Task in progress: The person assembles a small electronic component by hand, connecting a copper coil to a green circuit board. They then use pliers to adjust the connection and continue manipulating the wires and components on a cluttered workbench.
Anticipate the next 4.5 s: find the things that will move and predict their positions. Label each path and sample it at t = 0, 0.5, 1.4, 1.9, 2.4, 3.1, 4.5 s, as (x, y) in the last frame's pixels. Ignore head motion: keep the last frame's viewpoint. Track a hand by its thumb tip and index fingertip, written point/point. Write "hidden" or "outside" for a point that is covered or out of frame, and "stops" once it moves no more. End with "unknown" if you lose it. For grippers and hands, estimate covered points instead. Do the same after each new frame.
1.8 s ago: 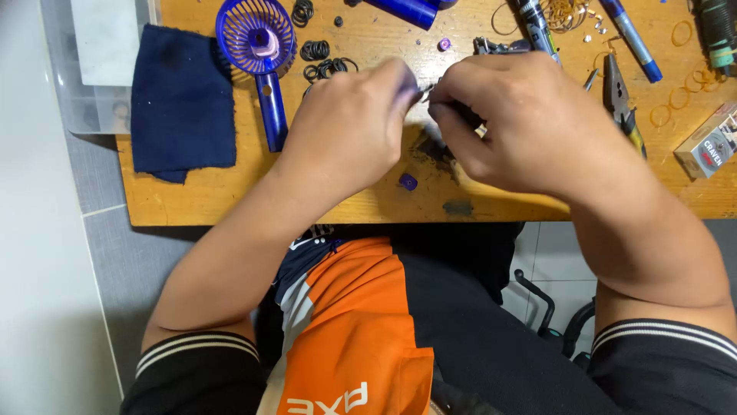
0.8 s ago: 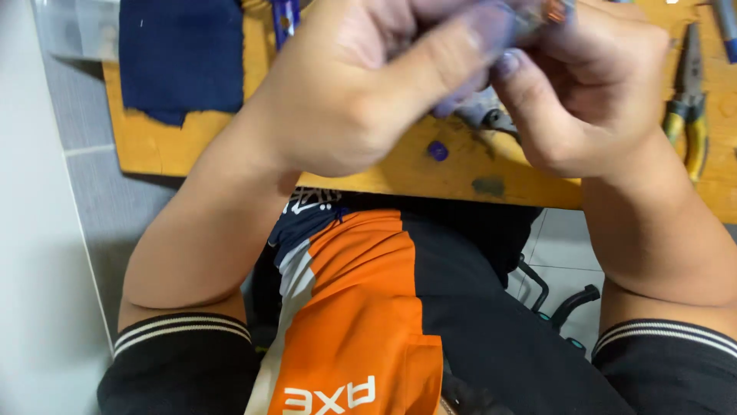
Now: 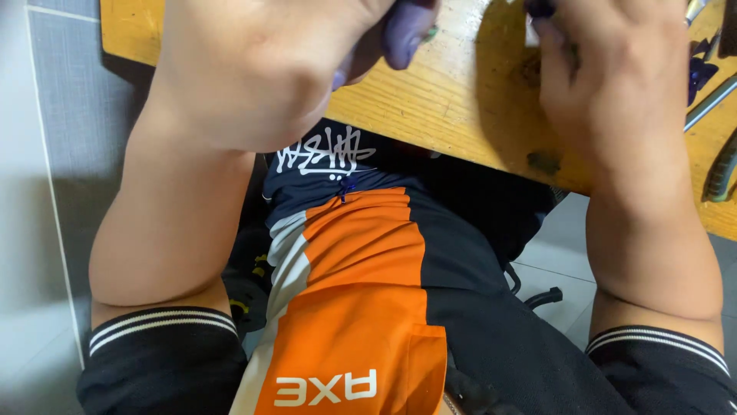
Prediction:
thin metal tool wound with copper wire: hidden hidden (423, 215) (517, 295) (479, 308) outside outside
small dark motor rotor with green end: (428, 32) (404, 6) (411, 175) (412, 216) hidden hidden hidden
small blue-purple motor casing: (539, 7) outside outside stops
left hand: outside/(436, 4) outside (389, 237)/(425, 230) (487, 303)/(512, 295) (452, 322)/(480, 308) (702, 147)/outside outside
right hand: (560, 30)/(567, 27) (351, 204)/(330, 200) (513, 108)/(521, 61) (405, 150)/(443, 100) (572, 251)/(533, 178) (598, 182)/(616, 192) (651, 132)/(679, 158)

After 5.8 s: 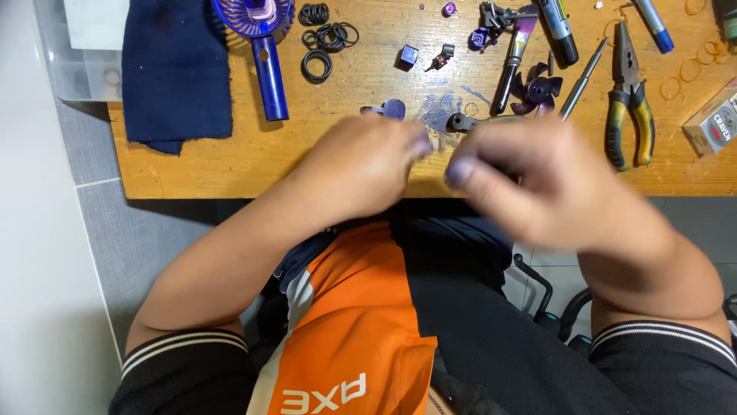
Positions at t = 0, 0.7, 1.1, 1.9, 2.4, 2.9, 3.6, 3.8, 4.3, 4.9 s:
thin metal tool wound with copper wire: (428, 141) (421, 113) (452, 166) (441, 172) (420, 70) (439, 88) (433, 110) (440, 107) (450, 179) (431, 120)
small dark motor rotor with green end: hidden hidden hidden hidden hidden (472, 137) (467, 145) (466, 148) (483, 115) (445, 140)
left hand: (399, 159)/(415, 161) (412, 117)/(404, 140) (443, 156)/(438, 180) (416, 176)/(412, 185) (406, 76)/(409, 107) (424, 101)/(435, 131) (416, 126)/(407, 129) (425, 117)/(432, 127) (437, 182)/(443, 188) (413, 127)/(420, 128)
right hand: (457, 169)/(462, 186) (450, 141)/(463, 162) (463, 121)/(472, 141) (458, 111)/(448, 122) (438, 157)/(426, 143) (497, 127)/(505, 111) (432, 165)/(420, 165) (454, 156)/(484, 147) (495, 124)/(499, 87) (469, 132)/(475, 136)

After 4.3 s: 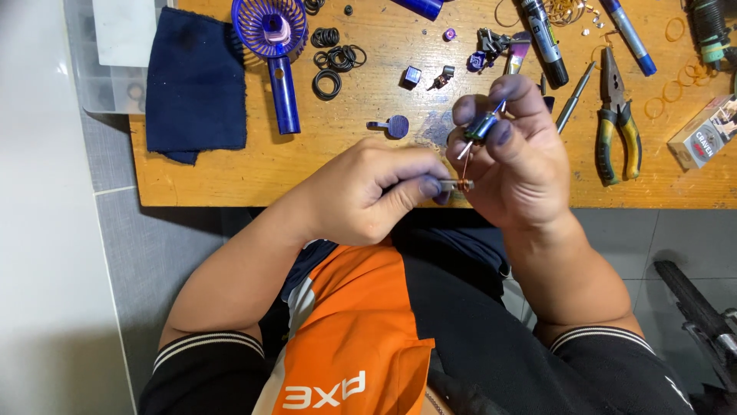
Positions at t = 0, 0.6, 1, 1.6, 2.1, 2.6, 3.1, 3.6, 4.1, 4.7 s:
thin metal tool wound with copper wire: (451, 184) (433, 131) (441, 149) (455, 132) (449, 138) (450, 171) (439, 156) (428, 143) (438, 152) (435, 154)
small dark motor rotor with green end: (481, 127) (446, 150) (439, 130) (447, 161) (467, 157) (477, 160) (468, 151) (451, 159) (460, 139) (475, 130)
left hand: (439, 187)/(445, 193) (417, 137)/(423, 138) (411, 156)/(405, 164) (427, 129)/(439, 115) (433, 148)/(446, 133) (436, 169)/(447, 159) (425, 159)/(436, 146) (417, 154)/(428, 144) (403, 142)/(417, 140) (395, 145)/(415, 142)
right hand: (492, 135)/(495, 102) (468, 142)/(474, 146) (461, 120)/(474, 121) (470, 149)/(471, 146) (487, 129)/(469, 127) (497, 130)/(471, 144) (496, 127)/(496, 143) (474, 159)/(473, 152) (476, 128)/(481, 137) (496, 110)/(477, 111)

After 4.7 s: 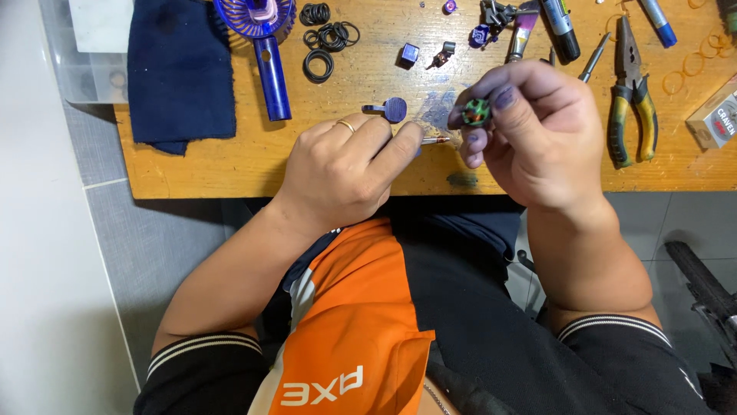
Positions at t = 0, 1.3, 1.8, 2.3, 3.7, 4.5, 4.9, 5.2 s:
thin metal tool wound with copper wire: (433, 141) (403, 94) (468, 78) (490, 79) (457, 131) (459, 109) (475, 111) (519, 104)
small dark motor rotor with green end: (476, 113) (408, 162) (440, 123) (466, 112) hidden (465, 88) (471, 86) (477, 85)
left hand: (390, 132)/(412, 128) (380, 111)/(385, 99) (431, 94)/(445, 81) (468, 87)/(468, 78) (451, 142)/(437, 129) (451, 115)/(435, 116) (473, 94)/(500, 98) (502, 113)/(510, 111)
right hand: (498, 91)/(478, 92) (454, 158)/(440, 158) (463, 106)/(462, 104) (494, 87)/(494, 77) (481, 92)/(480, 91) (492, 93)/(491, 81) (494, 148)/(496, 124) (528, 127)/(515, 115)

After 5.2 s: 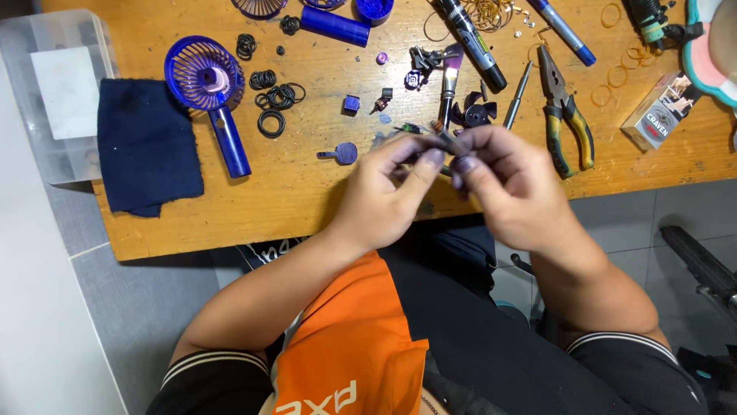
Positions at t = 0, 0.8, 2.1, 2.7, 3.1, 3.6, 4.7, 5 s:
thin metal tool wound with copper wire: (451, 142) (486, 109) (478, 117) (446, 165) (446, 167) (442, 187) (441, 182) (439, 173)
small dark motor rotor with green end: (410, 130) (453, 129) hidden hidden hidden hidden hidden hidden
left hand: (435, 153)/(444, 148) (454, 134)/(462, 128) (435, 151)/(446, 146) (404, 147)/(433, 141) (411, 150)/(436, 144) (412, 138)/(432, 136) (392, 144)/(427, 137) (402, 148)/(425, 141)
right hand: (464, 160)/(452, 150) (500, 117)/(499, 106) (482, 139)/(491, 128) (482, 164)/(471, 154) (480, 167)/(479, 158) (473, 179)/(463, 172) (464, 174)/(462, 168) (480, 157)/(478, 152)

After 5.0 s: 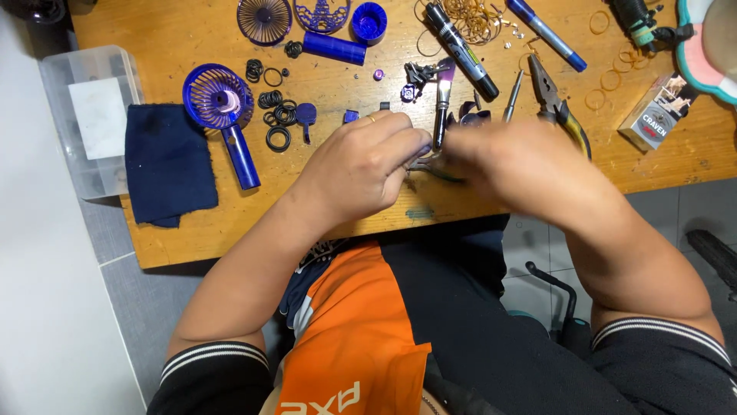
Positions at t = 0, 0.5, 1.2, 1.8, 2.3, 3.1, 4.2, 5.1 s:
thin metal tool wound with copper wire: (433, 177) (430, 165) (456, 117) (437, 134) (438, 134) (430, 119) (390, 68) (403, 88)
small dark motor rotor with green end: hidden hidden hidden hidden hidden (394, 160) (359, 100) (370, 104)
left hand: (396, 155)/(417, 147) (388, 152)/(409, 148) (403, 163)/(422, 159) (415, 156)/(415, 159) (414, 134)/(430, 123) (417, 158)/(418, 146) (377, 110)/(369, 76) (381, 113)/(380, 86)
right hand: (473, 161)/(470, 155) (477, 175)/(462, 168) (474, 123)/(464, 106) (455, 139)/(448, 125) (463, 132)/(453, 122) (440, 126)/(438, 97) (395, 74)/(383, 72) (399, 94)/(408, 87)

